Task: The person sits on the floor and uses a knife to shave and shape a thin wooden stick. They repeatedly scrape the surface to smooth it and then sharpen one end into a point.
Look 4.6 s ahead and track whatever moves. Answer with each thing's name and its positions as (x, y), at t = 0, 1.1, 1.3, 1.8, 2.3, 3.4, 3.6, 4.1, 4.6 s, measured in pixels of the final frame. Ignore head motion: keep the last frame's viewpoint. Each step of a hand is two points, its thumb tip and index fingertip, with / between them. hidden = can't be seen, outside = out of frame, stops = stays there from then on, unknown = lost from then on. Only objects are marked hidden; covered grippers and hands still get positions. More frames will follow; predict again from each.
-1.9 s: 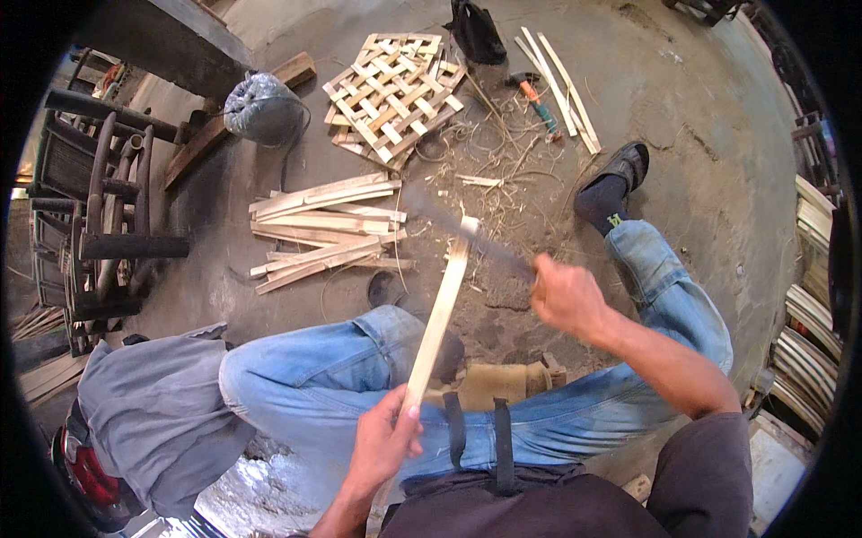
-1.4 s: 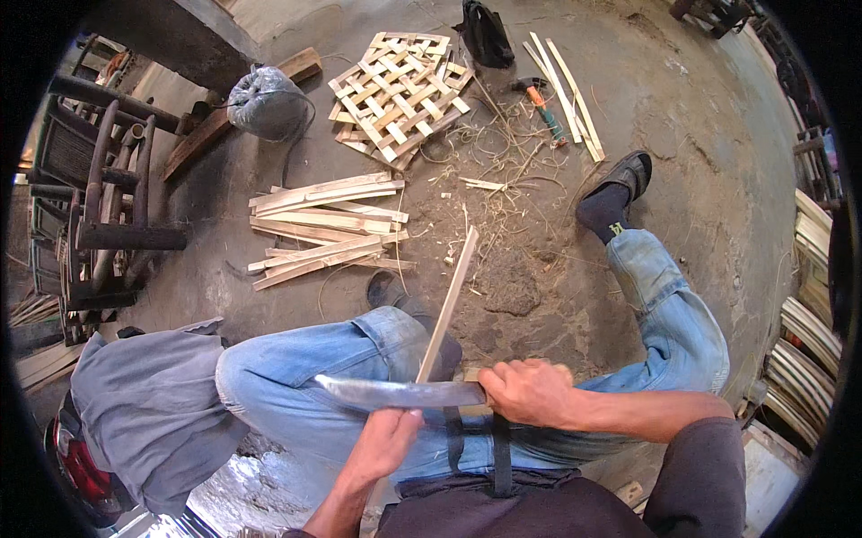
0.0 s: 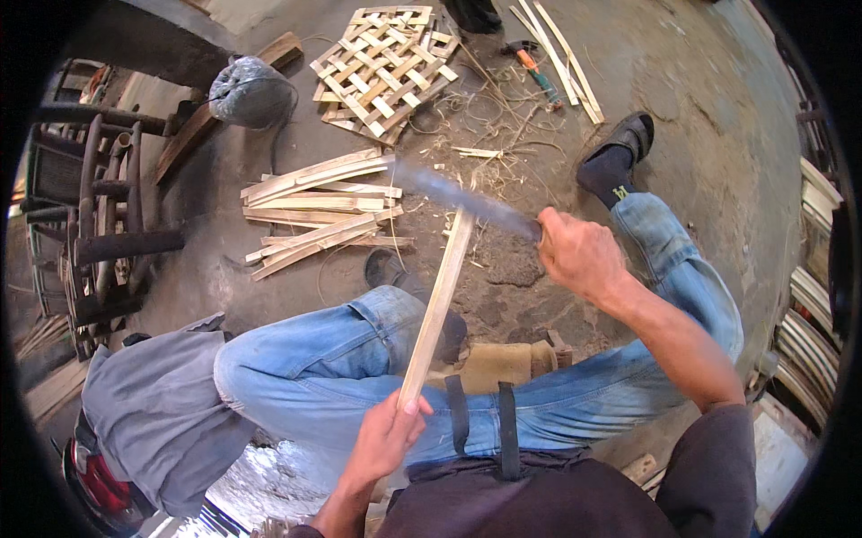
thin flat bamboo strip: (426, 346) (429, 370) (423, 364) (426, 388) (417, 389) (427, 388) (423, 384) (405, 395) (414, 386)
large knife with wooden handle: (496, 213) (447, 400) (472, 324) (468, 276) (454, 347) (480, 307) (473, 327) (401, 431) (493, 272)
left hand: (414, 402)/(425, 416) (413, 404)/(433, 427) (408, 407)/(425, 429) (429, 395)/(449, 401) (418, 391)/(436, 408) (429, 400)/(446, 412) (427, 399)/(446, 393) (400, 443)/(405, 426) (407, 433)/(417, 424)
right hand: (540, 261)/(546, 246) (514, 363)/(518, 355) (524, 325)/(534, 309) (458, 329)/(468, 308) (513, 354)/(512, 340) (542, 305)/(548, 292) (527, 339)/(530, 332) (469, 416)/(474, 402) (526, 318)/(532, 311)

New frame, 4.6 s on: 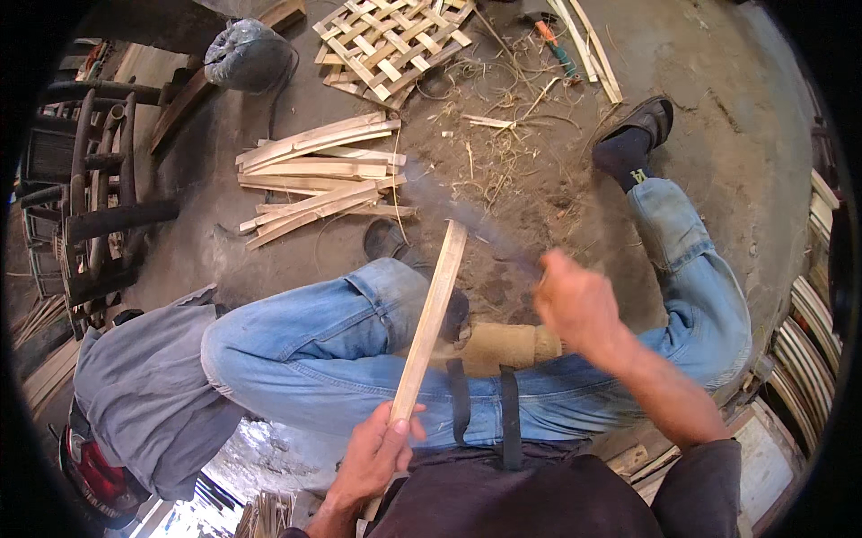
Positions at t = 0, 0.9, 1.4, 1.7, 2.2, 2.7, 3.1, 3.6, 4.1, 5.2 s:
thin flat bamboo strip: (415, 367) (458, 311) (457, 269) (445, 309) (472, 306) (431, 337) (435, 350) (438, 359) (439, 374) (417, 382)
large knife with wooden handle: (506, 247) (535, 172) (447, 381) (518, 206) (572, 157) (460, 390) (559, 177) (518, 252) (519, 222) (501, 291)
left hand: (406, 419)/(416, 408) (417, 401)/(441, 386) (417, 395)/(432, 411) (394, 421)/(417, 442) (407, 417)/(430, 432) (407, 384)/(426, 404) (405, 401)/(428, 406) (415, 424)/(433, 435) (433, 401)/(457, 404) (408, 391)/(421, 404)
right hand: (539, 301)/(546, 294) (478, 214)/(482, 212) (513, 363)/(515, 348) (574, 223)/(582, 206) (538, 187)/(528, 182) (522, 368)/(525, 358) (572, 246)/(579, 223) (546, 299)/(557, 283) (473, 277)/(485, 259) (556, 311)/(558, 293)

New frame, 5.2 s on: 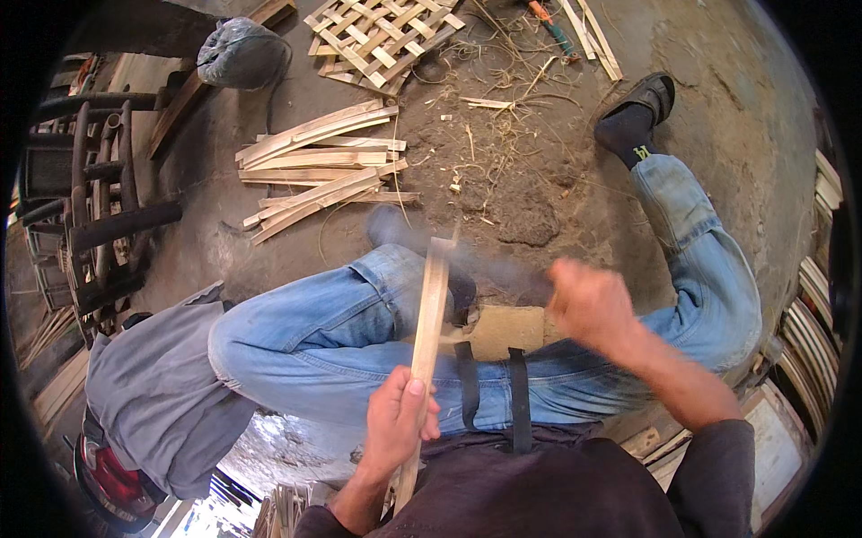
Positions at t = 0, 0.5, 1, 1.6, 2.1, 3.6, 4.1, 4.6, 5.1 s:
thin flat bamboo strip: (423, 369) (451, 362) (436, 350) (434, 334) (429, 345) (429, 349) (435, 348) (435, 333) (438, 300)
large knife with wooden handle: (504, 273) (514, 210) (522, 263) (481, 320) (515, 236) (495, 250) (540, 214) (459, 273) (522, 228)
left hand: (414, 378)/(428, 390) (438, 388)/(453, 393) (417, 403)/(425, 403) (418, 393)/(433, 386) (414, 388)/(426, 378) (420, 394)/(444, 400) (419, 399)/(441, 399) (420, 388)/(437, 359) (426, 392)/(451, 393)
right hand: (561, 291)/(562, 273) (477, 258)/(488, 240) (570, 297)/(574, 282) (540, 340)/(543, 326) (573, 265)/(581, 250) (540, 288)/(549, 274) (555, 280)/(564, 269) (505, 288)/(513, 269) (497, 271)/(517, 254)

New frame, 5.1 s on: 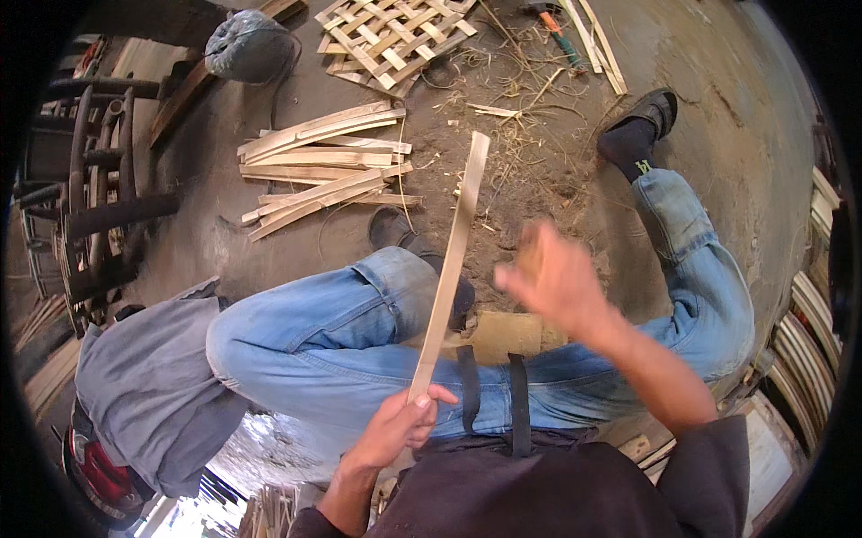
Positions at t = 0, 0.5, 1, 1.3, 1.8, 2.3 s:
thin flat bamboo strip: (443, 303) (455, 316) (448, 326) (454, 327) (443, 335) (437, 356)
large knife with wooden handle: (531, 235) (553, 216) (500, 292) (557, 215) (454, 343) (538, 240)
left hand: (428, 394)/(452, 396) (415, 408)/(438, 420) (412, 394)/(428, 393) (412, 411)/(428, 405) (430, 386)/(445, 374) (422, 395)/(445, 402)
right hand: (505, 277)/(524, 261) (591, 249)/(598, 230) (546, 322)/(552, 312) (544, 258)/(559, 241) (504, 352)/(515, 321) (565, 312)/(572, 306)

